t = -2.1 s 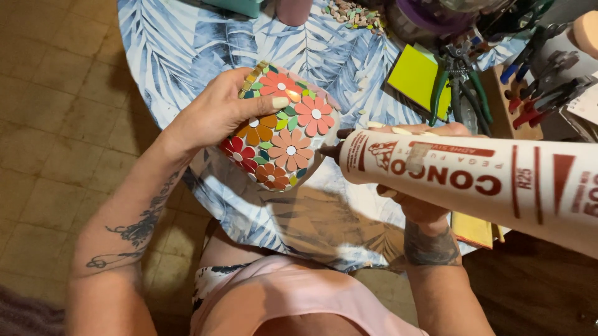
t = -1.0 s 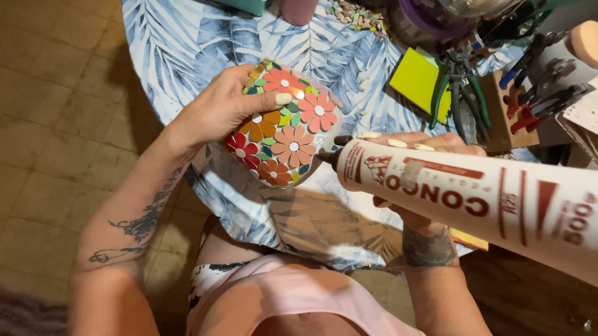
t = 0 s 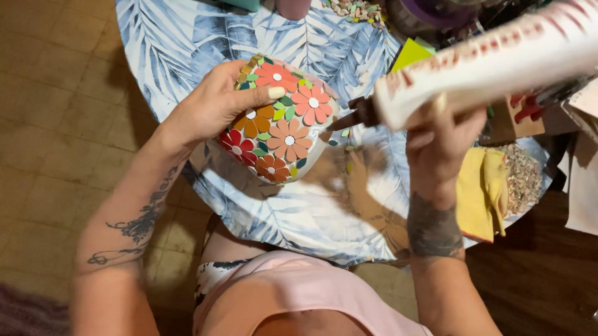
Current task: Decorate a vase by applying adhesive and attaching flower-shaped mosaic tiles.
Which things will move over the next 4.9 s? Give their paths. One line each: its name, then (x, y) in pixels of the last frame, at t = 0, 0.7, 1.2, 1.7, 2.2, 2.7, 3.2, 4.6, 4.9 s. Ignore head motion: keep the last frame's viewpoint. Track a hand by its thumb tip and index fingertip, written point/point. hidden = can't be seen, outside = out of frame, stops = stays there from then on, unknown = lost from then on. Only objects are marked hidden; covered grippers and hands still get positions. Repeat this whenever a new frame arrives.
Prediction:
white glue bottle: (472, 71) (400, 127) (388, 112) stops
light green leaf tile: (345, 133) (345, 133) (351, 144) (325, 124) (316, 121) (316, 124) (317, 122) (319, 129) (319, 129)
left hand: (279, 94)/(285, 87) (280, 93)/(285, 85) (281, 92)/(284, 88) (286, 95)/(281, 85) (281, 97)/(275, 85) (281, 97)/(275, 85) (282, 95)/(274, 85) (293, 94)/(283, 83) (294, 95)/(285, 83)
right hand: (428, 100)/(450, 69) (385, 145)/(405, 123) (353, 145)/(354, 136) (339, 136)/(336, 132) (330, 133)/(328, 128) (333, 143)/(336, 134) (326, 172)/(321, 132) (349, 150)/(345, 132) (365, 147)/(366, 116)

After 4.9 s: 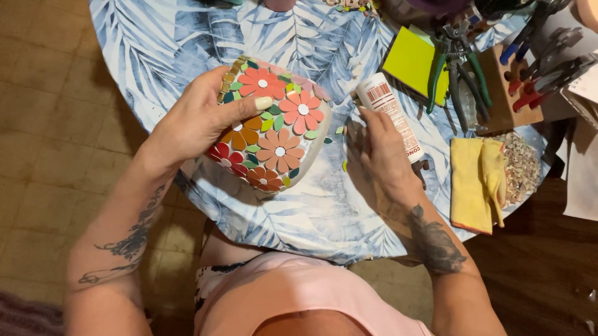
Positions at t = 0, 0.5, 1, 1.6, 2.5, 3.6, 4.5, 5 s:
yellow-green leaf tile: (345, 165) (345, 165) (345, 165) (345, 165) (345, 165) (345, 165) (344, 150) (308, 153)
left hand: (282, 101)/(272, 87) (282, 101)/(271, 88) (265, 100)/(276, 78) stops
right hand: (361, 145)/(360, 113) (340, 138)/(337, 129) (363, 144)/(359, 121) (350, 146)/(352, 144) (319, 159)/(318, 145) (342, 146)/(342, 136) (344, 152)/(349, 150) (316, 156)/(316, 144)

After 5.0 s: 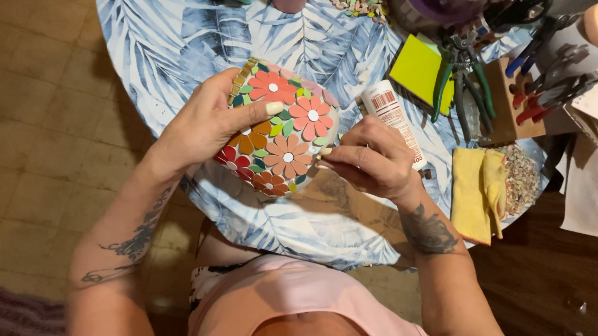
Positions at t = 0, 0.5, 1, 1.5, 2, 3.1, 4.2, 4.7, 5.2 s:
left hand: (278, 105)/(282, 88) (278, 106)/(280, 91) (278, 106)/(283, 87) (275, 107)/(277, 94) (274, 107)/(275, 96) (274, 106)/(276, 95) (274, 107)/(275, 96) stops
right hand: (326, 160)/(326, 148) (329, 159)/(331, 142) (327, 198)/(315, 153) (353, 179)/(336, 140) (346, 169)/(334, 140) (326, 196)/(321, 147) (326, 194)/(330, 143) (315, 194)/(318, 142) (355, 178)/(349, 127)

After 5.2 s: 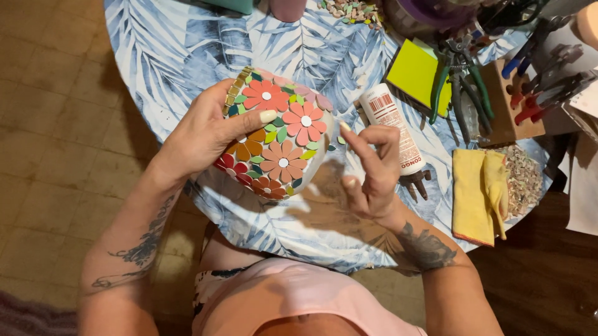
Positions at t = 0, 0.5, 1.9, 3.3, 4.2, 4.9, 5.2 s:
right hand: (349, 180)/(343, 131) (332, 187)/(325, 147) (330, 145)/(316, 136) (331, 147)/(309, 145) (330, 151)/(316, 142) (326, 153)/(321, 140) (336, 157)/(317, 143)

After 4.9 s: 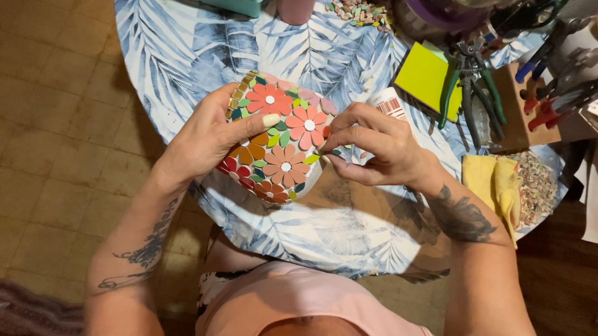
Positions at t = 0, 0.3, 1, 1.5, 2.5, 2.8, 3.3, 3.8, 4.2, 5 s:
right hand: (329, 158)/(324, 144) (339, 162)/(320, 148) (331, 159)/(326, 144) (336, 156)/(332, 147) (337, 145)/(323, 137) (328, 154)/(327, 139) (327, 149)/(327, 145) (315, 151)/(322, 147) (325, 163)/(323, 153) (326, 162)/(318, 150)

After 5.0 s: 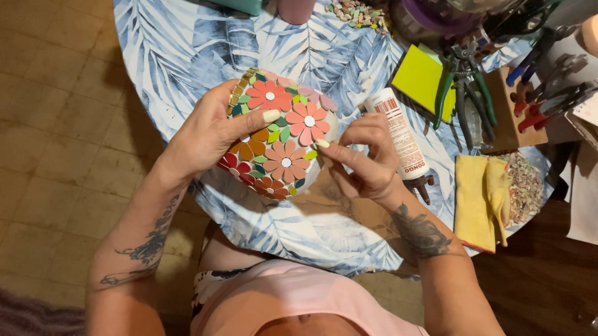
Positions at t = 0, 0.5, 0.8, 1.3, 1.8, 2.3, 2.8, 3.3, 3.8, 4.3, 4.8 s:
right hand: (331, 156)/(324, 144) (320, 174)/(321, 151) (342, 151)/(346, 136) (334, 158)/(352, 160) (326, 188)/(340, 176) (349, 167)/(361, 152) (342, 156)/(333, 146) (344, 185)/(346, 133) (347, 166)/(342, 119) (332, 156)/(333, 143) (332, 160)/(329, 144)

